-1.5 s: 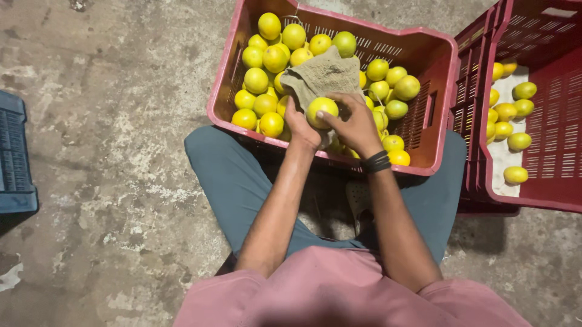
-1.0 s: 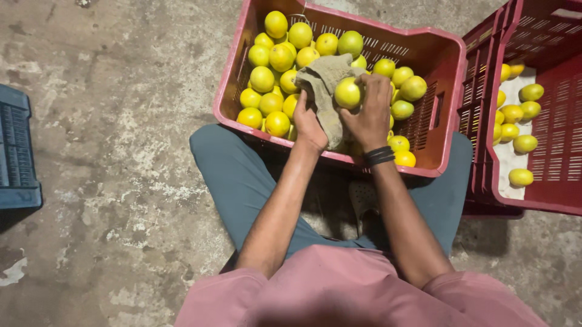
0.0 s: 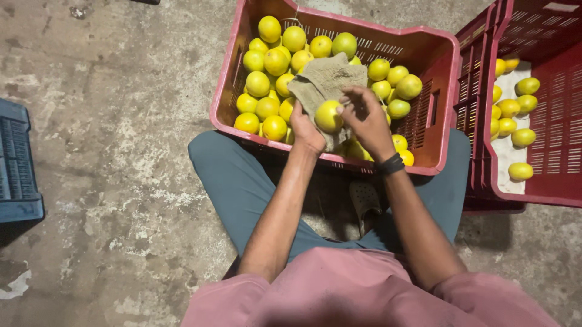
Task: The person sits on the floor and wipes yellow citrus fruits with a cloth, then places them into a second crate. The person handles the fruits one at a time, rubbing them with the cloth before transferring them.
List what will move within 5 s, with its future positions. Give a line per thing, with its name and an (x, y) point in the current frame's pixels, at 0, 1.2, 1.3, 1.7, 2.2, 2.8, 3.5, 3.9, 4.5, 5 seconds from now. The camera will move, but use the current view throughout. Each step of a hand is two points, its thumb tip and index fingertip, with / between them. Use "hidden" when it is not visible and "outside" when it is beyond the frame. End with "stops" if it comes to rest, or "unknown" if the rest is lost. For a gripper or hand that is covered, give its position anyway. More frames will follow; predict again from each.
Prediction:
grey-beige cloth: (325, 86) (332, 89) (333, 89) (324, 94) (326, 89) (308, 82) (305, 98) (309, 100) (304, 102) (309, 102)
yellow-green citrus fruit: (329, 115) (333, 119) (336, 119) (345, 95) (351, 103) (516, 106) hidden hidden hidden hidden
yellow-green citrus fruit: (408, 87) (408, 87) (408, 87) (408, 87) (408, 87) (408, 87) (395, 99) (363, 85) (330, 114) (348, 99)
right hand: (336, 116)/(343, 94) (333, 133)/(337, 105) (334, 130)/(341, 102) (340, 114)/(350, 81) (345, 119)/(361, 88) (522, 104)/(531, 95) (384, 116)/(395, 92) (362, 103)/(371, 69) (320, 132)/(336, 93) (339, 106)/(344, 85)

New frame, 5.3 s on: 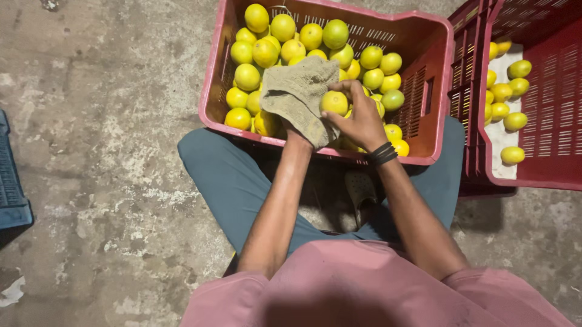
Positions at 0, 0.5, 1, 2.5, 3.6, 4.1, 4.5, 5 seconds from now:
yellow-green citrus fruit: (334, 104) (331, 95) (315, 113) (328, 102) (336, 94) (333, 93) (335, 116) (322, 79)
left hand: (287, 89)/(312, 77) (291, 90)/(311, 74) (290, 92)/(313, 79) (296, 91)/(323, 82) (288, 89)/(318, 75) (287, 93)/(309, 79) (285, 93)/(306, 79) (284, 89)/(312, 76)
right hand: (324, 114)/(337, 86) (326, 98)/(334, 75) (312, 123)/(319, 96) (329, 98)/(334, 77) (318, 104)/(327, 74) (331, 81)/(338, 71) (322, 124)/(331, 97) (315, 100)/(331, 68)

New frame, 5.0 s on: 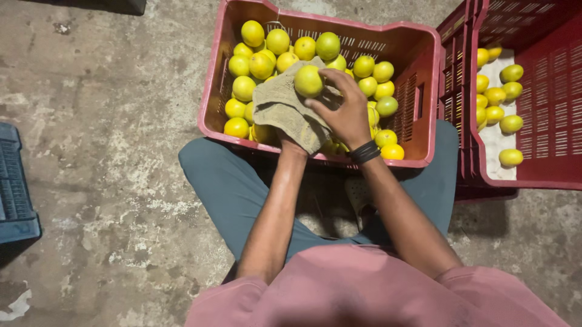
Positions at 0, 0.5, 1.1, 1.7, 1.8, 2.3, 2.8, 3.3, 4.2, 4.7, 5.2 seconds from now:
yellow-green citrus fruit: (308, 81) (300, 124) (303, 107) (319, 91) (317, 101) (314, 87) (304, 118) (312, 82) (489, 97) (507, 54) (507, 54)
yellow-green citrus fruit: hidden hidden hidden hidden hidden hidden hidden hidden (359, 128) (358, 130) (366, 118)
left hand: (279, 94)/(305, 82) (292, 98)/(314, 88) (291, 97)/(313, 88) (288, 95)/(311, 83) (291, 99)/(314, 90) (282, 90)/(307, 76) (297, 98)/(317, 92) (282, 93)/(309, 82) (281, 102)/(300, 92) (278, 105)/(296, 94) (286, 108)/(308, 97)
right hand: (306, 103)/(321, 72) (301, 136)/(307, 112) (299, 120)/(309, 93) (310, 105)/(319, 74) (307, 114)/(315, 86) (308, 111)/(319, 74) (307, 119)/(306, 113) (306, 100)/(319, 66) (423, 93)/(424, 81) (360, 147)/(352, 129) (367, 122)/(361, 104)

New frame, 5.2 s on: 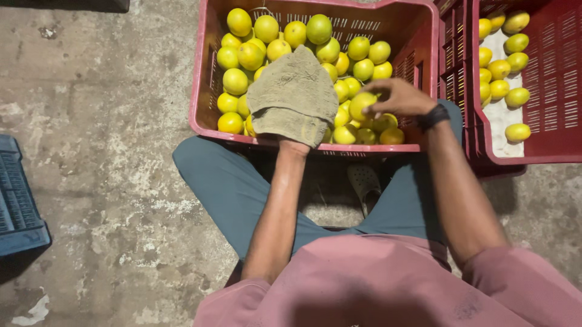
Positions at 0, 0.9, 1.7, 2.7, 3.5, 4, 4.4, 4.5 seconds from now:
grey-beige cloth: (291, 96) (289, 101) (291, 96) (291, 104) (288, 104) (295, 103) (294, 107) (294, 110)
yellow-green citrus fruit: (363, 106) (308, 116) (300, 120) (315, 87) (304, 81) (309, 114) (315, 92) (313, 99)
left hand: (281, 102)/(302, 89) (285, 96)/(309, 85) (302, 99)/(319, 98) (291, 98)/(304, 89) (292, 93)/(310, 81) (301, 97)/(319, 91) (294, 99)/(312, 90) (291, 97)/(311, 89)
right hand: (365, 111)/(358, 91) (308, 130)/(307, 97) (307, 134)/(306, 103) (320, 84)/(326, 68) (315, 96)/(318, 68) (309, 123)/(312, 98) (312, 107)/(318, 74) (311, 112)/(316, 78)

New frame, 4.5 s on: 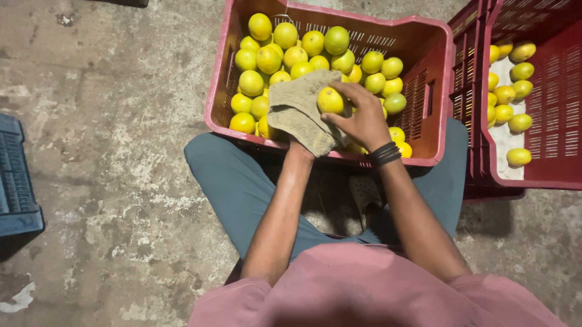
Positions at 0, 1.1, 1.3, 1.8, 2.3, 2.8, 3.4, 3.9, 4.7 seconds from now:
grey-beige cloth: (305, 111) (299, 107) (293, 106) (296, 107) (298, 102) (288, 101) stops
yellow-green citrus fruit: (331, 101) (327, 112) (314, 113) (328, 102) (331, 81) (308, 113) (311, 104) (327, 89) (332, 93)
right hand: (325, 114)/(333, 81) (328, 120)/(334, 97) (327, 106)/(326, 94) (319, 118)/(326, 83) (328, 80)/(333, 61) (316, 108)/(316, 92) (304, 115)/(312, 87) (319, 100)/(329, 70) (324, 107)/(337, 79)

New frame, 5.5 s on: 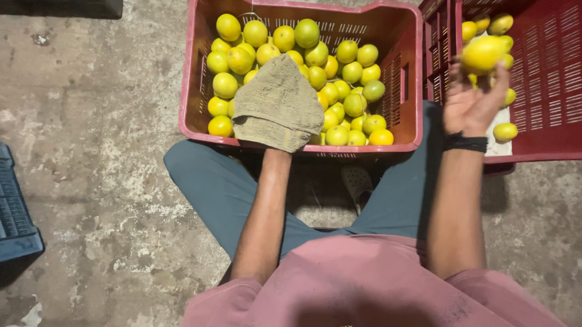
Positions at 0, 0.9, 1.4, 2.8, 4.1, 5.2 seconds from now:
yellow-green citrus fruit: (483, 55) (477, 117) stops
yellow citrus fruit: (340, 89) (340, 89) (331, 89) (289, 93) (309, 63) (307, 59)
left hand: (284, 99)/(294, 89) (300, 105)/(300, 88) (295, 103)/(295, 89) unknown
right hand: (505, 63)/(484, 53) (326, 108)/(328, 80) (322, 111)/(325, 78) (294, 115)/(295, 80) (303, 81)/(315, 45) (324, 55)/(313, 35)

